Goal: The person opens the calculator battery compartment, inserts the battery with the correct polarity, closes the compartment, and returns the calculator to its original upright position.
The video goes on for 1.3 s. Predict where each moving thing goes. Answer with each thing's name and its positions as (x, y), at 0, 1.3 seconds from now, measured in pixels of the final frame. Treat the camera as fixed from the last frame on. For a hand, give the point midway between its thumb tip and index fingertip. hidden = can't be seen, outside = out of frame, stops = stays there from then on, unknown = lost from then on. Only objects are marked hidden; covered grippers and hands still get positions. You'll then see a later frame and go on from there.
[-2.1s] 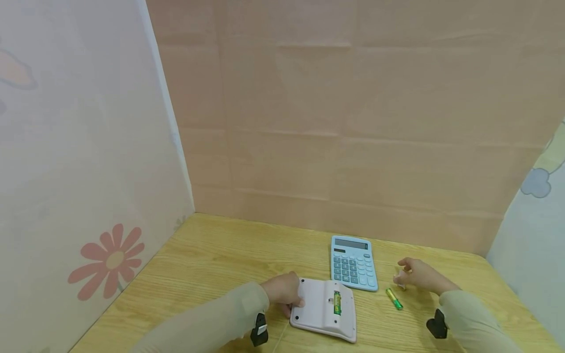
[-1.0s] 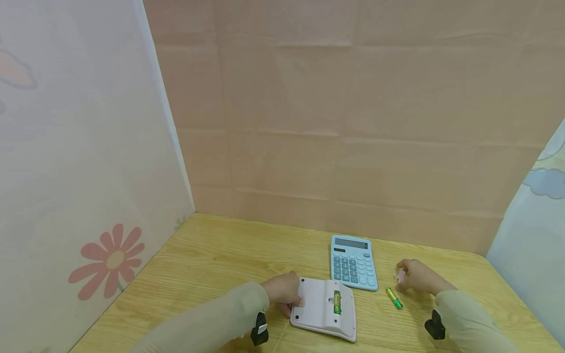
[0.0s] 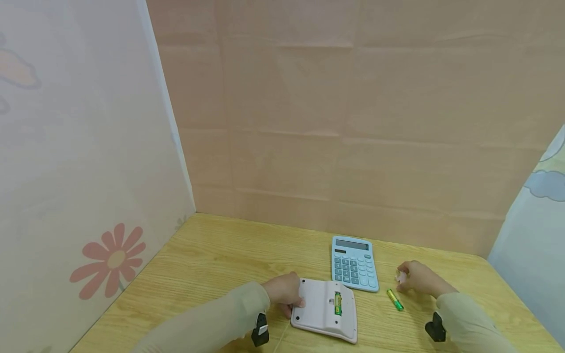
pink battery cover: (402, 277) (356, 276)
right hand: (405, 283) (357, 284)

